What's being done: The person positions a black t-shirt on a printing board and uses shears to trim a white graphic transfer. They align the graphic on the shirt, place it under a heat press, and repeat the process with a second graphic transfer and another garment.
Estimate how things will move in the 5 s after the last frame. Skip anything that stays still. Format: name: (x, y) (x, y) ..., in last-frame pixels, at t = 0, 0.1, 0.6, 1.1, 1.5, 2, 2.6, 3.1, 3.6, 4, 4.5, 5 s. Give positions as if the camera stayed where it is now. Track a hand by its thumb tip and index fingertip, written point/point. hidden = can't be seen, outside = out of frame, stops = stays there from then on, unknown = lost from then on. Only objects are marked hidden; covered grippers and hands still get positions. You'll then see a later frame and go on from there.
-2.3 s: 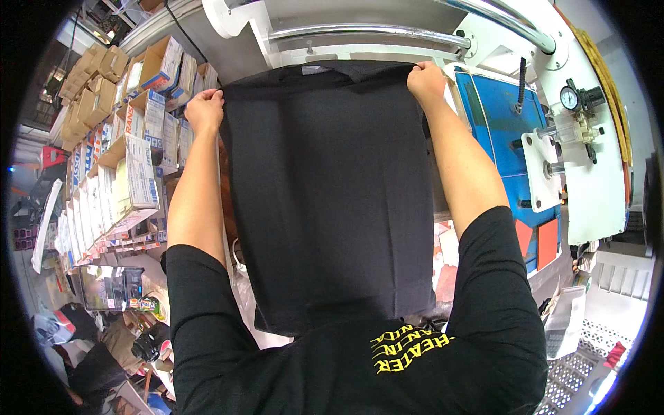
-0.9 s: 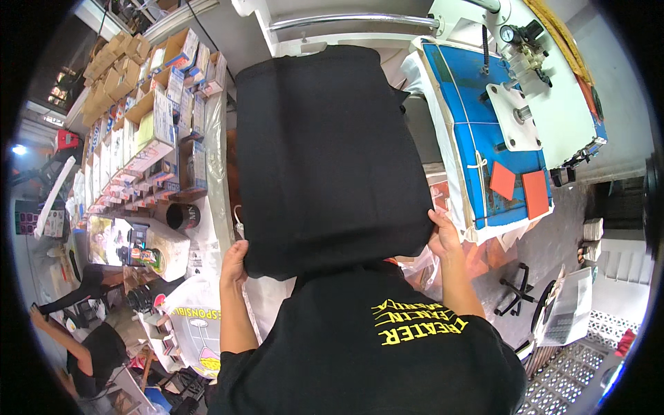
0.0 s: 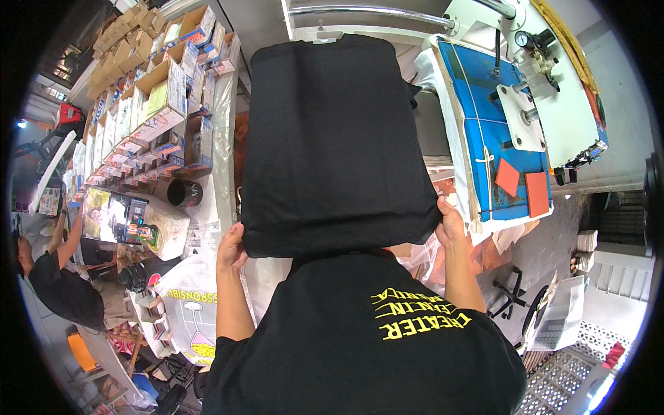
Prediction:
black t-shirt: (334, 143) (333, 144) (332, 150) (345, 155) (334, 147) (329, 133) (327, 133) (330, 139) (331, 128) (331, 135) (332, 151) (335, 148)
left hand: (240, 224)/(246, 222) (242, 224)/(247, 222) (248, 219)/(255, 221) (235, 222)/(244, 222) (241, 195)/(256, 192) (240, 147)/(263, 149) (228, 98)/(237, 98) (229, 94)/(238, 93) (251, 145)/(261, 151) (253, 202)/(263, 204) (234, 223)/(246, 219) (237, 221)/(249, 218)
right hand: (440, 197)/(429, 196) (440, 197)/(429, 197) (441, 197)/(432, 198) (446, 202)/(435, 203) (424, 181)/(412, 183) (414, 128)/(400, 138) (419, 93)/(425, 100) (424, 89)/(425, 92) (418, 152)/(407, 161) (423, 194)/(412, 194) (434, 203)/(425, 200) (435, 203)/(429, 203)

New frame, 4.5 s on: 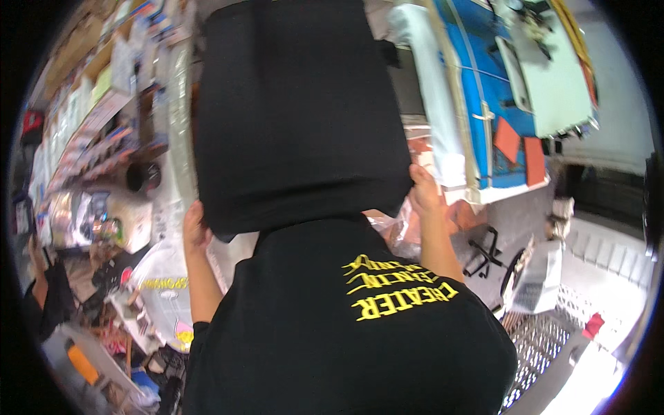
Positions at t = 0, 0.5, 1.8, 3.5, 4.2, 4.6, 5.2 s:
black t-shirt: (299, 112) (301, 109) (341, 172) stops
"Dink Responsibly" transfer sheet: (166, 296) (166, 296) (179, 299) (240, 138) (302, 91) stops
black-handled shears: hidden hidden hidden hidden (360, 192) (353, 183) (353, 179)
left hand: (197, 201)/(210, 194) (201, 198)/(213, 192) (200, 279)/(179, 275) (297, 84)/(277, 81) (323, 154)/(330, 123) (334, 147)/(338, 133) (338, 147)/(342, 143)
right hand: (412, 165)/(402, 161) (413, 165)/(407, 166) (603, 111)/(607, 111) unknown

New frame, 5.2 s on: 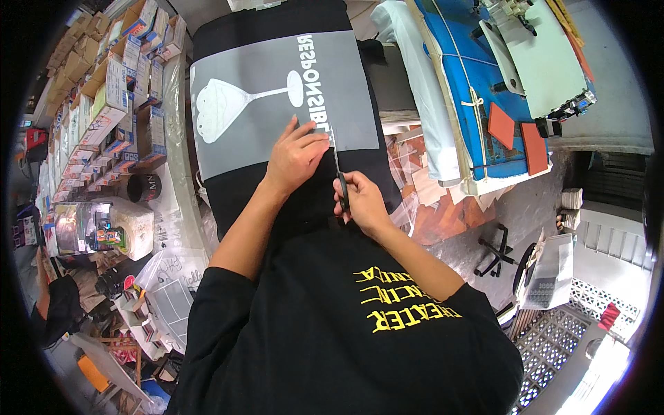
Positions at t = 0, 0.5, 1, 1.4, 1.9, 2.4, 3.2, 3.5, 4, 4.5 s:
"Dink Responsibly" transfer sheet: (282, 100) (281, 114) (275, 122) (260, 130) (273, 98) (267, 90) (267, 93) (270, 97) (270, 107) (270, 118)
black-handled shears: (340, 178) (340, 151) (339, 124) (341, 104) (394, 156) (350, 200) (341, 203) (341, 177) (345, 149) (347, 121)
left hand: (323, 148)/(325, 144) (323, 159)/(328, 154) (323, 172)/(327, 168) (314, 170)/(300, 143) (288, 156)/(285, 138) (316, 167)/(318, 138) (326, 161)/(328, 148) (326, 163)/(332, 158) (329, 182)/(333, 176) (325, 208)/(330, 201)
right hand: (334, 181)/(334, 182) (335, 155)/(334, 156) (336, 125)/(333, 130) (337, 104)/(337, 109) (393, 157)/(392, 147) (349, 213)/(346, 203) (335, 209)/(337, 202) (334, 178)/(335, 181) (341, 144)/(337, 145) (344, 115)/(339, 118)

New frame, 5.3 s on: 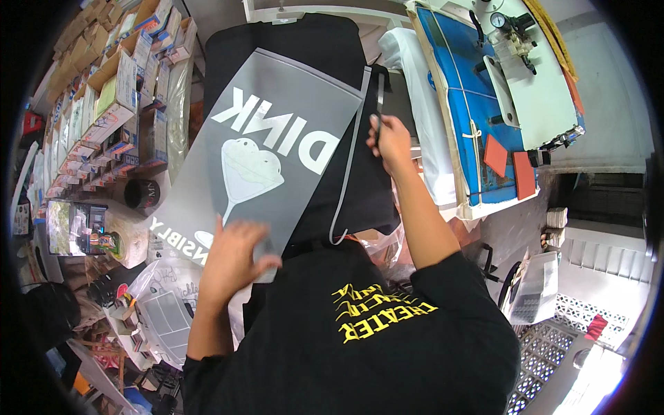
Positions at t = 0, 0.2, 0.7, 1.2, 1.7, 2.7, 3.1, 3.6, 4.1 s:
"Dink Responsibly" transfer sheet: (259, 166) (256, 146) (284, 126) (283, 128) (284, 135) (278, 159) (265, 169) (267, 135) (269, 116)
black-handled shears: (379, 112) (361, 179) (349, 222) (341, 214) (340, 195) (339, 168) (336, 143) (382, 151) (346, 212)
left hand: (272, 254)/(265, 230) (266, 167)/(242, 142) (266, 158)/(271, 126) (317, 181)/(321, 158) (322, 181)/(329, 174) (321, 206)/(328, 201) (318, 225)/(324, 214) (275, 179)/(267, 159) (319, 176)/(321, 159)
right hand: (371, 117)/(372, 122) (374, 187)/(369, 183) (351, 234)/(347, 228) (336, 222)/(335, 215) (334, 198)/(333, 201) (335, 172)/(334, 177) (331, 144)/(331, 149) (381, 165)/(379, 156) (342, 221)/(340, 213)

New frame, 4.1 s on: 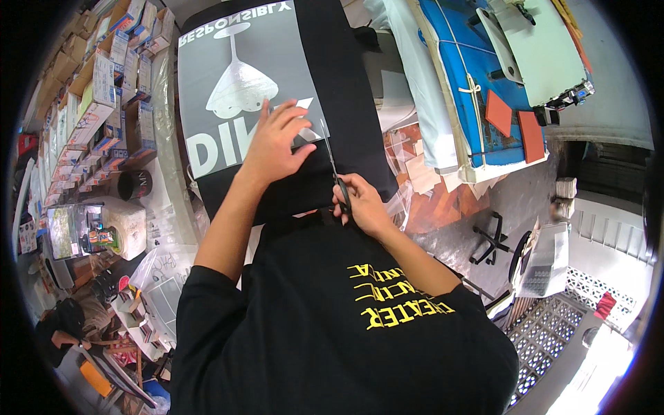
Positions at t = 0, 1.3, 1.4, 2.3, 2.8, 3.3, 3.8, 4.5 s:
"Dink Responsibly" transfer sheet: (247, 87) (253, 100) (252, 101) (254, 119) (240, 140) (234, 79) (249, 94) (272, 95)
black-handled shears: (338, 181) (332, 133) (331, 130) (328, 88) (348, 71) (526, 98) (587, 58) hidden
left hand: (305, 144)/(305, 125) (318, 156)/(322, 150) (319, 158)/(322, 153) (317, 192)/(320, 184) (214, 216)/(215, 207) outside (179, 131)/(168, 129) (213, 132)/(212, 127)
right hand: (334, 189)/(333, 182) (328, 131)/(323, 133) (328, 126)/(323, 128) (321, 82)/(320, 86) (342, 86)/(351, 83) (519, 113)/(527, 88) (591, 63)/(591, 59) (412, 155)/(413, 149)

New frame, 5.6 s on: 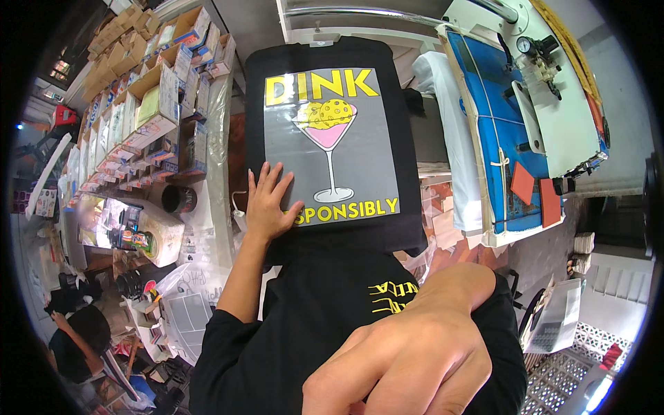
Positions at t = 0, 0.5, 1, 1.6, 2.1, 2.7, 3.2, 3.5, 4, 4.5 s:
left hand: (300, 203)/(291, 175) (285, 203)/(276, 182) (284, 215)/(276, 190) (284, 214)/(276, 189) (284, 214)/(276, 188) (240, 122)/(261, 129) (214, 106)/(220, 102) (206, 112)/(214, 106) (207, 103)/(213, 97) (282, 210)/(280, 192)
right hand: outside (364, 193)/(366, 179) (378, 205)/(384, 181) (381, 206)/(386, 182) (384, 205)/(385, 181) (415, 119)/(398, 126) (432, 89)/(430, 87) (432, 85)/(434, 82) (436, 84)/(431, 81) (384, 202)/(389, 178)

